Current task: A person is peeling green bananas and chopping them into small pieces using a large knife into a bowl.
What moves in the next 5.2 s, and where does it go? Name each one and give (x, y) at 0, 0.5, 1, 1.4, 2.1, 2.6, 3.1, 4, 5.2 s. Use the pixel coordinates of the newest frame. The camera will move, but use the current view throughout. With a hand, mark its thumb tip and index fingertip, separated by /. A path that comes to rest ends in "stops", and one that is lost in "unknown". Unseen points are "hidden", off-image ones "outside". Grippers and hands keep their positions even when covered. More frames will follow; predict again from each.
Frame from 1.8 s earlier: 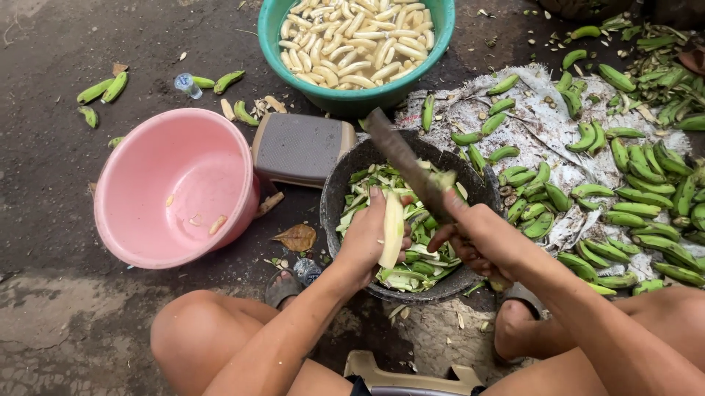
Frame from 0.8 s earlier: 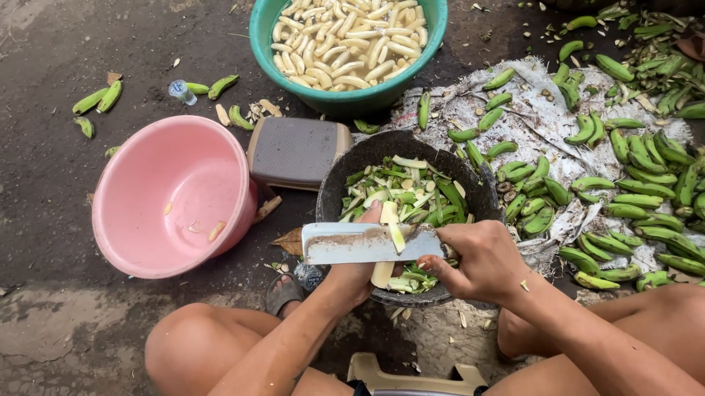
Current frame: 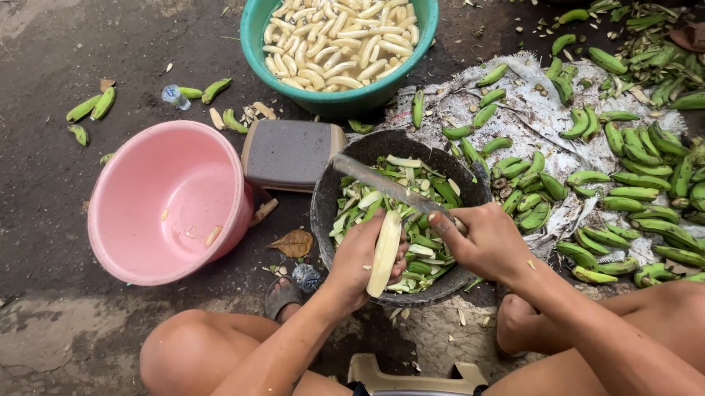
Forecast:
large steel knife: (394, 191) (408, 165) (462, 123) (484, 119) (497, 123) (497, 121) (444, 144) (393, 228) (466, 130)
partly peeled banana: (384, 253) (387, 251) (378, 53) hidden hidden hidden hidden hidden hidden
green banana: hidden hidden hidden hidden hidden hidden (398, 253) (402, 250) (407, 234)
left hand: (387, 211)/(403, 239) (373, 215)/(401, 237) (357, 165)/(371, 162) (431, 236)/(426, 226) (400, 220)/(406, 217) (391, 221)/(393, 212) (435, 250)/(414, 234) (422, 262)/(414, 241) (336, 190)/(382, 207)
right hand: (432, 219)/(462, 250) (449, 196)/(467, 260) (501, 160)/(465, 208) (520, 149)/(473, 204) (527, 154)/(474, 206) (527, 154)/(494, 223) (491, 192)/(462, 239) (438, 240)/(463, 263) (438, 229)/(428, 220)

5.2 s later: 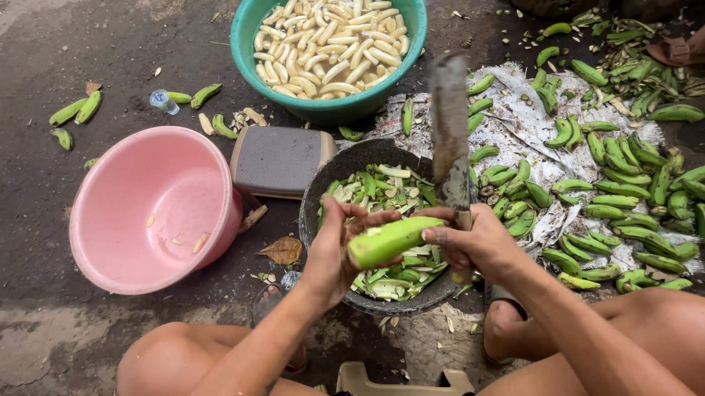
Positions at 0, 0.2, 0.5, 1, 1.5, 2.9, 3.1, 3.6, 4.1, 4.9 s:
large steel knife: (451, 137) (424, 157) (378, 232) (396, 198) (393, 243) (406, 209) (407, 168) (426, 149) (430, 153) (495, 121)
green banana: (393, 240) (397, 249) (376, 226) (363, 230) (320, 214) (332, 206) (380, 232) (400, 230) (414, 245) (366, 224)
left hand: (323, 196)/(369, 213) (400, 270)/(403, 243) (387, 249)/(385, 249) (368, 222)/(379, 217) (342, 216)/(337, 194) (334, 190)/(327, 175) (398, 223)/(383, 196) (403, 261)/(400, 203) (412, 271)/(415, 215) (394, 244)/(384, 214)
right hand: (423, 234)/(414, 226) (419, 247)/(412, 216) (426, 250)/(447, 276) (434, 230)/(407, 274) (431, 269)/(401, 305) (433, 246)/(428, 285) (394, 256)/(389, 235) (411, 247)/(423, 255) (419, 243)/(427, 260) (450, 189)/(459, 205)

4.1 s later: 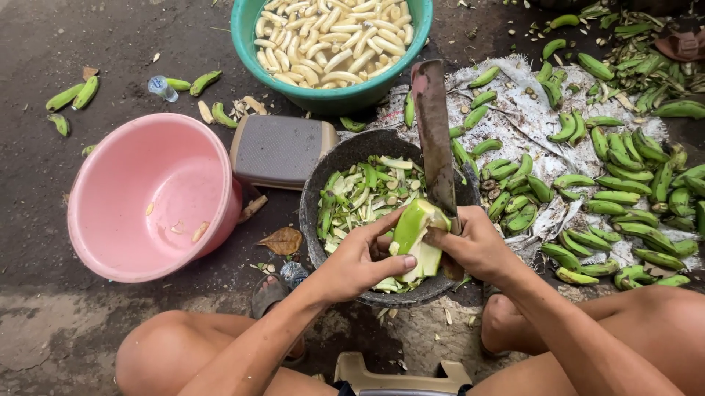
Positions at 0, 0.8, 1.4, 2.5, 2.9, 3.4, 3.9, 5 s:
large steel knife: (435, 143) (502, 112) (413, 147) (442, 128) (439, 140) (456, 128) (491, 118) (389, 223)
green banana: (416, 236) (369, 215) (398, 224) (398, 216) (406, 235) (364, 237) hidden hidden
left hand: (415, 262)/(419, 206) (397, 235)/(387, 205) (408, 251)/(396, 200) (411, 236)/(398, 206) (422, 261)/(410, 219) (365, 236)/(364, 237) (398, 187)/(400, 192) (496, 328)/(501, 369)
right hand: (421, 235)/(429, 251) (453, 180)/(463, 197) (405, 240)/(412, 243) (414, 216)/(428, 238) (410, 238)/(417, 245) (435, 203)/(447, 203) (456, 180)/(454, 171) (400, 253)/(409, 253)

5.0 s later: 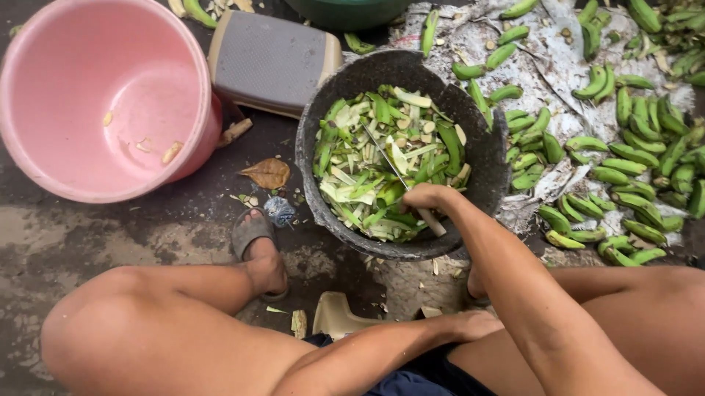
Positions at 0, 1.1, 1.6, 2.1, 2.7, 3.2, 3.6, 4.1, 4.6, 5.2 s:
large steel knife: (394, 171) (481, 50) (421, 168) (400, 172) (477, 163) (392, 182) (454, 146) (423, 173) (420, 172) (412, 163)
green banana: (394, 196) (441, 162) (405, 164) (422, 161) (411, 156) (398, 195) (403, 179) (353, 115) (357, 118) (355, 124)
left hand: (493, 291)/(488, 329) (453, 196)/(423, 112) (428, 188)/(416, 203) (424, 198)/(426, 197) (414, 187)/(394, 148) (409, 206)/(420, 204) (448, 211)/(411, 150) (385, 125)/(366, 84) (390, 127)/(368, 87) (379, 126)/(368, 92)
right hand: (402, 205)/(411, 206) (469, 150)/(467, 147) (447, 204)/(473, 220) (442, 195)/(470, 220) (492, 164)/(470, 218) (435, 204)/(470, 217) (467, 174)/(467, 214) (468, 211)/(439, 262) (464, 211)/(439, 262) (446, 195)/(440, 248)

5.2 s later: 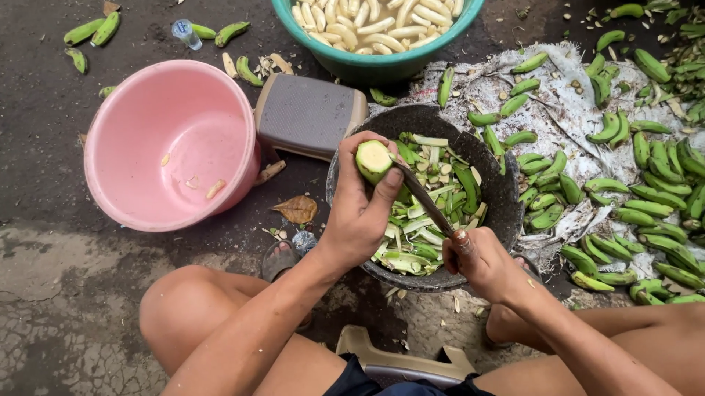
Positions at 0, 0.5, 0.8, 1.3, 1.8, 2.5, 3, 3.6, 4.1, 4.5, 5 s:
large steel knife: (424, 198) (422, 197) (420, 191) (430, 190) (484, 117) (453, 135) (532, 105) (492, 117) (520, 142) (502, 128) (494, 150)
green banana: (376, 165) (369, 161) (368, 158) (371, 153) (431, 199) (432, 205) (423, 190) (408, 187) (434, 196) (427, 182) (422, 190)
left hand: (394, 166)/(386, 142) (393, 165)/(383, 138) (385, 161)/(378, 131) (374, 141)/(365, 111) (448, 206)/(432, 168) (439, 209)/(437, 182) (416, 182)/(424, 165) (403, 172)/(410, 161) (433, 192)/(427, 202) (419, 169)/(435, 181) (415, 170)/(436, 202)
right hand: (454, 225)/(451, 275) (456, 218)/(458, 269) (466, 217)/(459, 272) (460, 226)/(443, 278) (440, 218)/(437, 201) (434, 211)/(444, 227) (454, 186)/(457, 211) (452, 185)/(444, 174) (453, 190)/(439, 231) (438, 193)/(428, 192) (448, 198)/(448, 182)

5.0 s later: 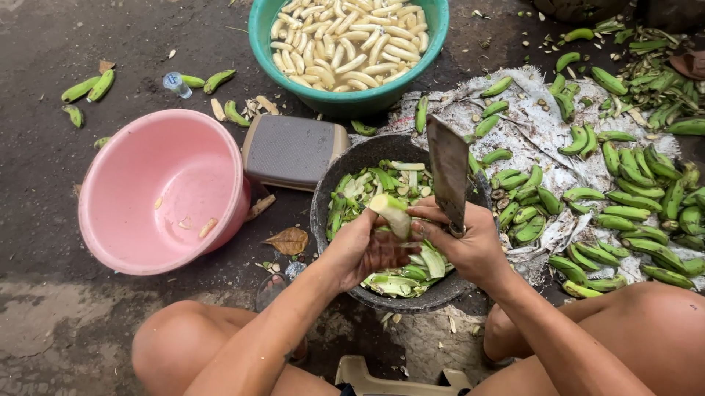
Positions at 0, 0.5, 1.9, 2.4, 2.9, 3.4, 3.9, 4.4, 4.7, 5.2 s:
large steel knife: (448, 174) (415, 201) (388, 218) (443, 155) (428, 148) (428, 148) (420, 163) (415, 154) (486, 113) (371, 223)
green banana: (391, 215) (342, 186) (331, 192) (369, 187) (396, 231) (399, 220) (400, 213) (385, 211) (353, 195) (375, 198)
left hand: (383, 197)/(409, 224) (347, 183)/(351, 172) (337, 185)/(342, 175) (383, 180)/(370, 170) (389, 204)/(399, 199) (404, 227)/(396, 197) (405, 229)/(399, 203) (387, 222)/(394, 201) (366, 209)/(358, 197) (362, 183)/(393, 201)
right hand: (413, 221)/(411, 206) (452, 240)/(406, 272) (423, 243)/(411, 278) (411, 232)/(405, 228) (402, 253)/(417, 272) (408, 243)/(406, 237) (405, 228)/(421, 252) (420, 225)/(438, 242) (457, 193)/(471, 217) (409, 242)/(445, 249)

